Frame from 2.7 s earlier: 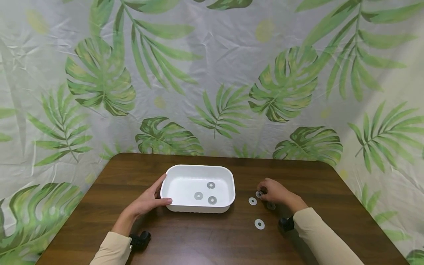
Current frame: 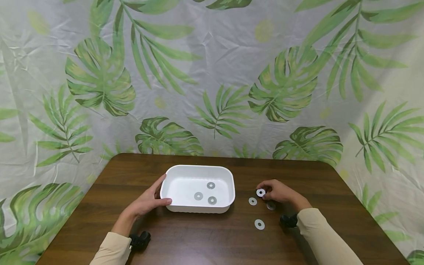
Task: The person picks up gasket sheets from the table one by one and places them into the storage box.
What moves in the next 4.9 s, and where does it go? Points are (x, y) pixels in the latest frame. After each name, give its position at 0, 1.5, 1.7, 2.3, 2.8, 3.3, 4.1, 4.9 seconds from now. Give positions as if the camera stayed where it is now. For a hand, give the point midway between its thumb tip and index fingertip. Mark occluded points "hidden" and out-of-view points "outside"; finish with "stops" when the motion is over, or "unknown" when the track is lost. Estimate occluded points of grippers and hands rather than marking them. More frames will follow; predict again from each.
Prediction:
gray ring gasket: (260, 192) (233, 178) (229, 178) (217, 173) (208, 171) (208, 173) (205, 192) (205, 192)
right hand: (262, 193) (234, 178) (231, 178) (218, 173) (209, 172) (209, 174) (219, 172) (256, 187)

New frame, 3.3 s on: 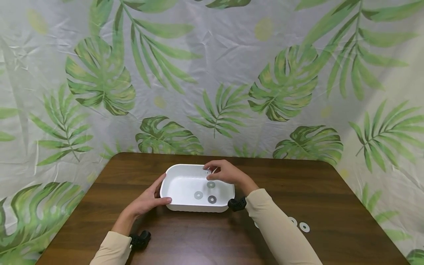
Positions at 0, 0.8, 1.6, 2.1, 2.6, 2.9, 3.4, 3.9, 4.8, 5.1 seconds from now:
gray ring gasket: (208, 172) (205, 191) stops
right hand: (209, 173) (218, 172) (256, 186) (275, 199) (294, 214) (299, 222) (302, 225) (303, 224) stops

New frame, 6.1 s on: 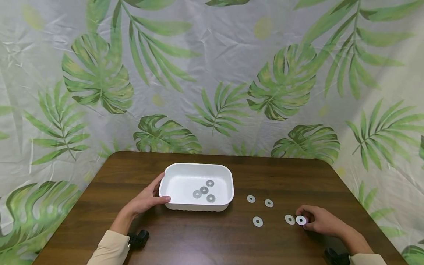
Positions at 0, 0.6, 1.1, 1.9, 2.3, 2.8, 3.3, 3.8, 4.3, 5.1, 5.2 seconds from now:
gray ring gasket: (301, 220) (301, 216) (287, 190) (247, 169) (229, 163) (208, 165) (202, 168) (200, 168) (200, 184) stops
right hand: (300, 221) (300, 216) (287, 190) (248, 170) (230, 164) (209, 165) (204, 169) (202, 168) (209, 166) (247, 184) (249, 184)

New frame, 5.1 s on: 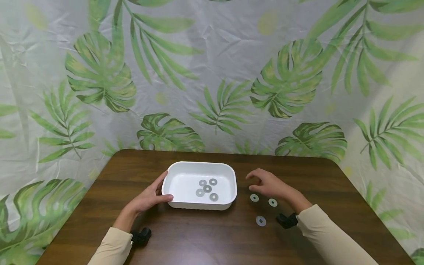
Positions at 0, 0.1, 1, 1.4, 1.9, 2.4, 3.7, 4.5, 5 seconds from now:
gray ring gasket: (254, 197) (254, 197) (254, 197) (253, 197) (253, 198) (253, 196) (251, 193) (249, 171) (239, 162)
right hand: (250, 183) (252, 184) (257, 197) (256, 197) (257, 198) (255, 196) (253, 193) (250, 171) (241, 163)

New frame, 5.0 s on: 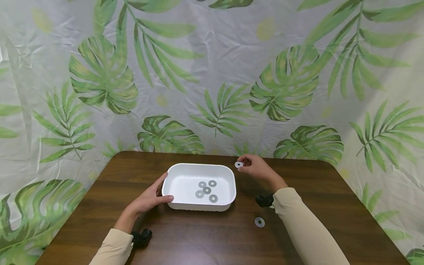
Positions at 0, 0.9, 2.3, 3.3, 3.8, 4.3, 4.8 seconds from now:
gray ring gasket: (239, 164) (200, 166) (195, 188) stops
right hand: (240, 165) (201, 166) (201, 170) (259, 189) (272, 196) (275, 201) (273, 204)

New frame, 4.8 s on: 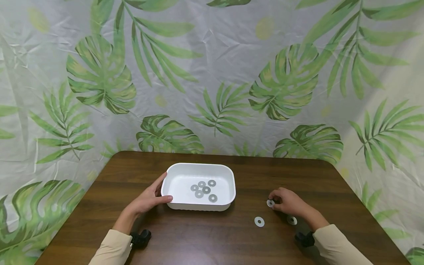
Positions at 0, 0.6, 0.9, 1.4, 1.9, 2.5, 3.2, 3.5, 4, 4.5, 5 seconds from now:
gray ring gasket: (270, 203) (271, 202) (272, 201) (271, 201) (271, 200) (271, 183) (250, 165) (241, 161) (221, 159) (201, 165) (193, 171)
right hand: (272, 203) (274, 203) (273, 201) (272, 202) (272, 202) (272, 185) (251, 166) (242, 161) (224, 160) (204, 165) (196, 171)

